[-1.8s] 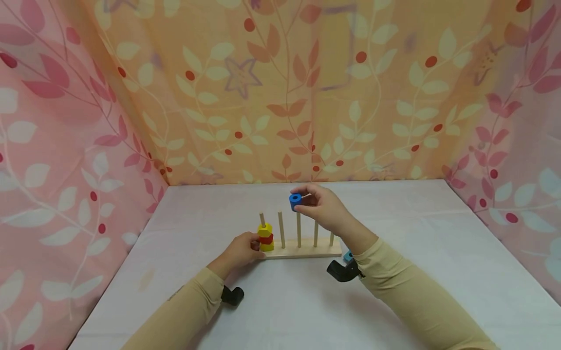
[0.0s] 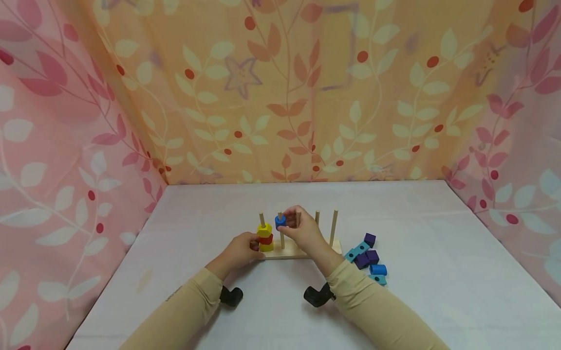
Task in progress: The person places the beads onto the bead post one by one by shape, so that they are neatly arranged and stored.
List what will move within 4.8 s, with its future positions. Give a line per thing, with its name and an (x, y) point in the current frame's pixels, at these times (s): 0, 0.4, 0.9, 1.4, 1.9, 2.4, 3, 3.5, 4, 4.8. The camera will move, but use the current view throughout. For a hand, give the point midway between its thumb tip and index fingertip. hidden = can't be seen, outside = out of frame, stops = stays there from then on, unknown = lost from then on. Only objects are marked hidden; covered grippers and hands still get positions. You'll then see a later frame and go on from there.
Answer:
blue cylinder bead: (280, 222) (281, 233) (282, 239) (282, 244) stops
blue cylinder bead: (379, 269) (379, 269) (379, 269) (379, 269) (379, 269) (379, 269) (379, 269) (379, 269) (377, 269) (382, 258)
right hand: (279, 222) (280, 234) (282, 240) (284, 240) (288, 238) (304, 241) (357, 248) (376, 263) (379, 272) (380, 264)

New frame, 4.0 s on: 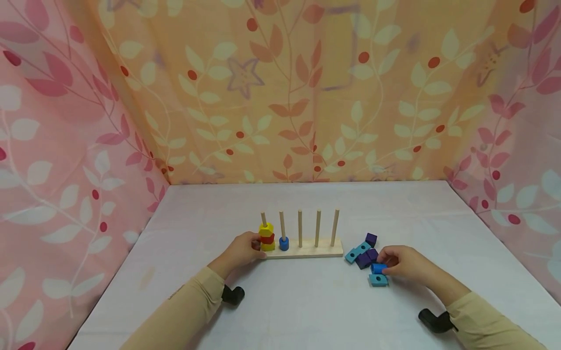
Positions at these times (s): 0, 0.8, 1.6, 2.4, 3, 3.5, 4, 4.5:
blue cylinder bead: (379, 268) (383, 258) (359, 213) (296, 204) (284, 204) (281, 205) (281, 215) (282, 226)
right hand: (381, 271) (381, 263) (355, 217) (292, 207) (280, 206) (277, 208) (284, 207) (282, 226)

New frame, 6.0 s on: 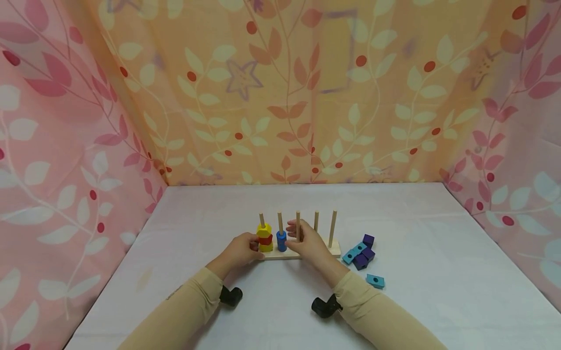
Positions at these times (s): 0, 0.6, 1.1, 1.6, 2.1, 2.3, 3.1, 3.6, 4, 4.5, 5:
purple cube bead: (368, 255) (368, 255) (368, 255) (368, 255) (367, 253) (366, 253) (372, 256) (370, 232) (352, 213) (330, 197) (304, 201)
right hand: (285, 234) (301, 236) (330, 242) (362, 245) (366, 255) (366, 257) (370, 261) (369, 235) (350, 216) (329, 201) (303, 203)

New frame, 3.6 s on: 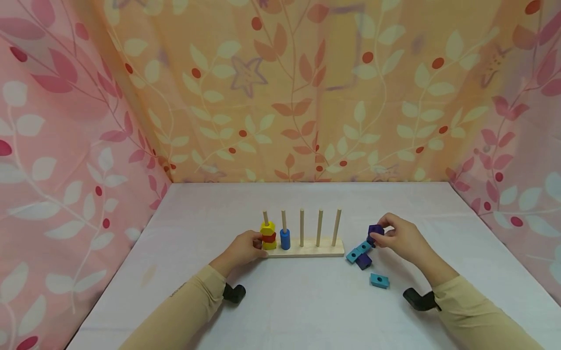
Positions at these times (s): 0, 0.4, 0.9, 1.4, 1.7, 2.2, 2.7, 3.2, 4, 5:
purple cube bead: (375, 231) (357, 212) (335, 196) (308, 199) (303, 203) (302, 209) (301, 222) (302, 231) (302, 242) (302, 243)
right hand: (374, 234) (354, 215) (333, 200) (307, 201) (302, 205) (301, 210) (303, 220) (303, 231) (305, 240) (310, 233)

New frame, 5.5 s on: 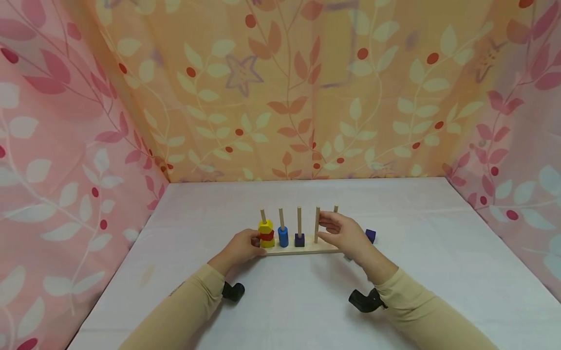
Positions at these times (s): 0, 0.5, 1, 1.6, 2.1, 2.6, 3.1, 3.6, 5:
purple cube bead: (362, 257) (362, 257) (362, 257) (360, 257) (363, 259) (362, 250) (352, 219) (326, 202) (299, 207)
right hand: (317, 224) (343, 235) (359, 249) (359, 258) (362, 264) (361, 252) (351, 222) (326, 203) (299, 206)

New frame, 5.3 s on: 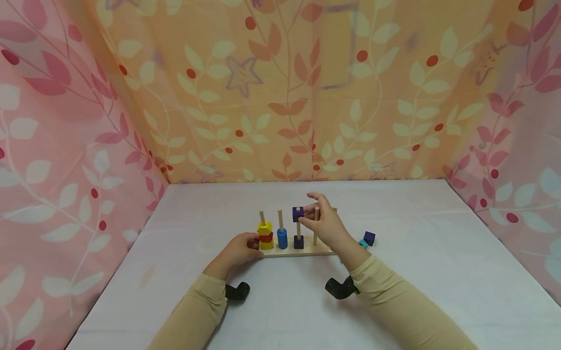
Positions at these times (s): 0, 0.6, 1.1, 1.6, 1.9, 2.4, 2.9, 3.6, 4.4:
purple cube bead: (298, 214) (299, 230) stops
right hand: (302, 207) (300, 231) (301, 237) (304, 231) (309, 224) (325, 209) (358, 211) (367, 237) (370, 244)

